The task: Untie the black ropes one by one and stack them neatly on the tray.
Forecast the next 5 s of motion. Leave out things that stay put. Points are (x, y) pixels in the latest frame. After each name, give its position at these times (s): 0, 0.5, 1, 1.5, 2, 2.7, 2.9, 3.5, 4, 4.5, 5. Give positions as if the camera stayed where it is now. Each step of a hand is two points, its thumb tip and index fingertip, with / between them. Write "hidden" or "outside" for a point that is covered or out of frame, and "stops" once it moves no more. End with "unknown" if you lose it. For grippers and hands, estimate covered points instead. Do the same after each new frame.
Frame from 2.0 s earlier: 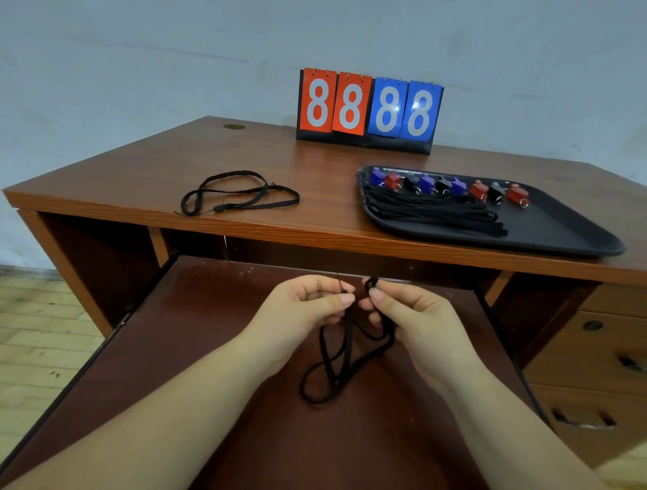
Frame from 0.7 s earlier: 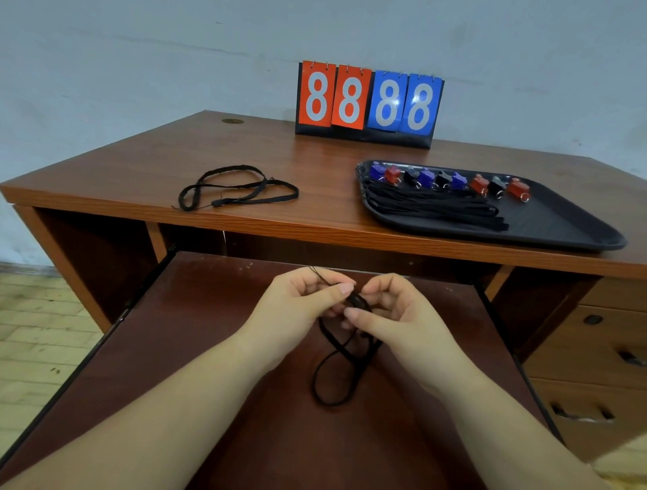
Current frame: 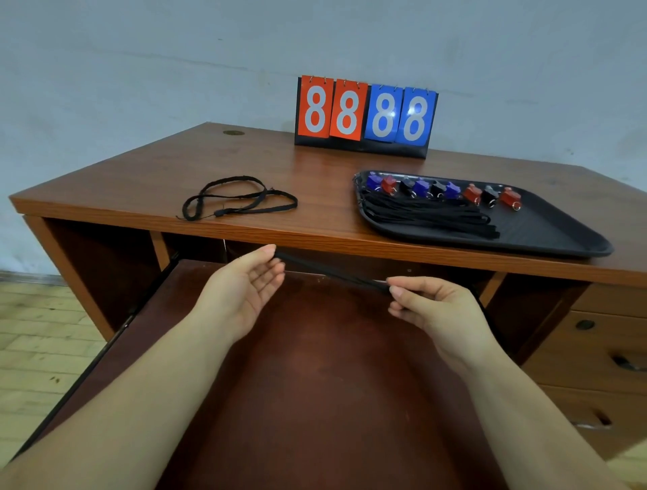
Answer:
black rope: (334, 273) (341, 279) (409, 239) (430, 229) (426, 226) hidden hidden hidden hidden hidden hidden
black rope: (240, 198) (240, 198) (240, 198) (240, 198) (240, 198) (240, 198) (244, 196) (280, 231) (328, 319) (322, 325) (316, 339)
left hand: (273, 247)/(275, 245) (281, 261)/(281, 255) (337, 233)/(335, 229) (376, 203)/(372, 205) (376, 203)/(350, 188) (248, 206)/(232, 181) (243, 205)/(231, 181) (275, 224)/(278, 229) (318, 289)/(313, 320) (328, 274)/(337, 299) (318, 274)/(339, 280)
right hand: (389, 290)/(386, 280) (404, 294)/(402, 282) (479, 243)/(482, 237) (483, 230)/(492, 228) (482, 227)/(491, 217) (256, 209)/(271, 168) (252, 206)/(263, 172) (286, 246)/(280, 241) (351, 308)/(343, 303) (354, 292)/(342, 312) (334, 307)/(323, 335)

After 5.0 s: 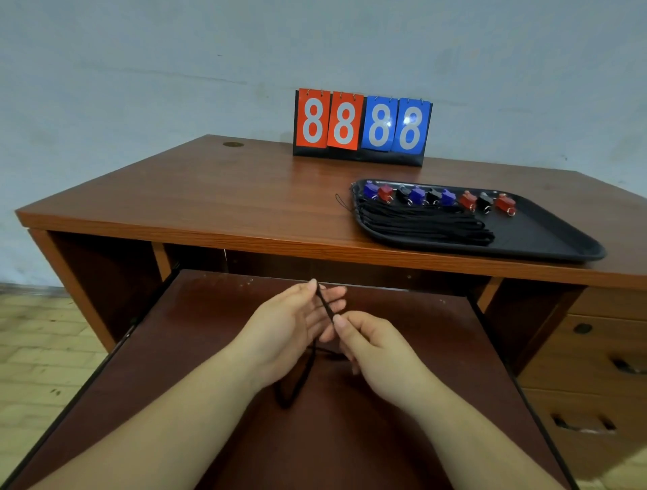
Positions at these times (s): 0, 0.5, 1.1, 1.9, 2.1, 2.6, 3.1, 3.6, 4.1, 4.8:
black rope: (315, 346) (351, 336) (327, 339) (325, 319) (331, 310) (349, 307) (359, 356) (340, 360) (337, 358) (334, 311)
left hand: (317, 282)/(337, 287) (306, 303)/(304, 318) (336, 307)/(338, 324) (287, 287)/(288, 301) (277, 283)/(279, 295) (301, 298)/(298, 313) (329, 310)/(332, 320) (332, 304)/(335, 301) (340, 312)/(351, 298) (292, 275)/(296, 272)
right hand: (332, 314)/(322, 342) (369, 319)/(386, 351) (340, 322)/(350, 350) (368, 309)/(378, 339) (391, 294)/(392, 317) (419, 275)/(407, 285) (411, 274)/(395, 286) (357, 309)/(351, 292) (344, 315)/(345, 309) (348, 316)/(339, 304)

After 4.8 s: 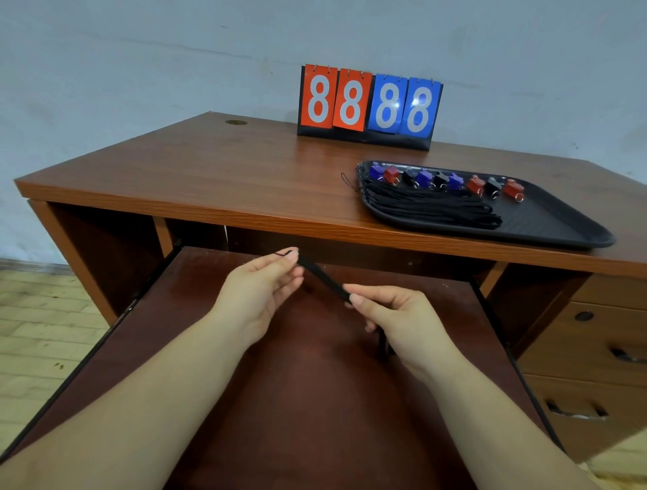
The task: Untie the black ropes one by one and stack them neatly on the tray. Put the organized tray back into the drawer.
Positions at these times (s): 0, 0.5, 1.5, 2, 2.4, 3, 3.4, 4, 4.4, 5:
black rope: (338, 289) (333, 275) (439, 213) (434, 214) (431, 216) hidden hidden hidden hidden hidden
black plastic tray: (479, 204) (479, 204) (479, 204) (479, 204) (479, 204) (479, 204) (462, 209) (458, 205) (436, 209) (363, 279)
left hand: (296, 253)/(299, 250) (274, 251)/(276, 248) (365, 204)/(363, 203) (383, 194)/(374, 200) (381, 195)/(377, 193) (345, 175)/(333, 182) (350, 167)/(345, 198) (349, 175)/(348, 189) (296, 188)/(305, 191) (155, 252)/(169, 247)
right hand: (351, 295)/(343, 283) (389, 285)/(382, 282) (514, 207)/(518, 200) (484, 216)/(491, 215) (480, 219)/(487, 219) (542, 204)/(549, 201) (565, 210)/(586, 209) (596, 223)/(589, 217) (613, 228)/(607, 238) (572, 324)/(550, 318)

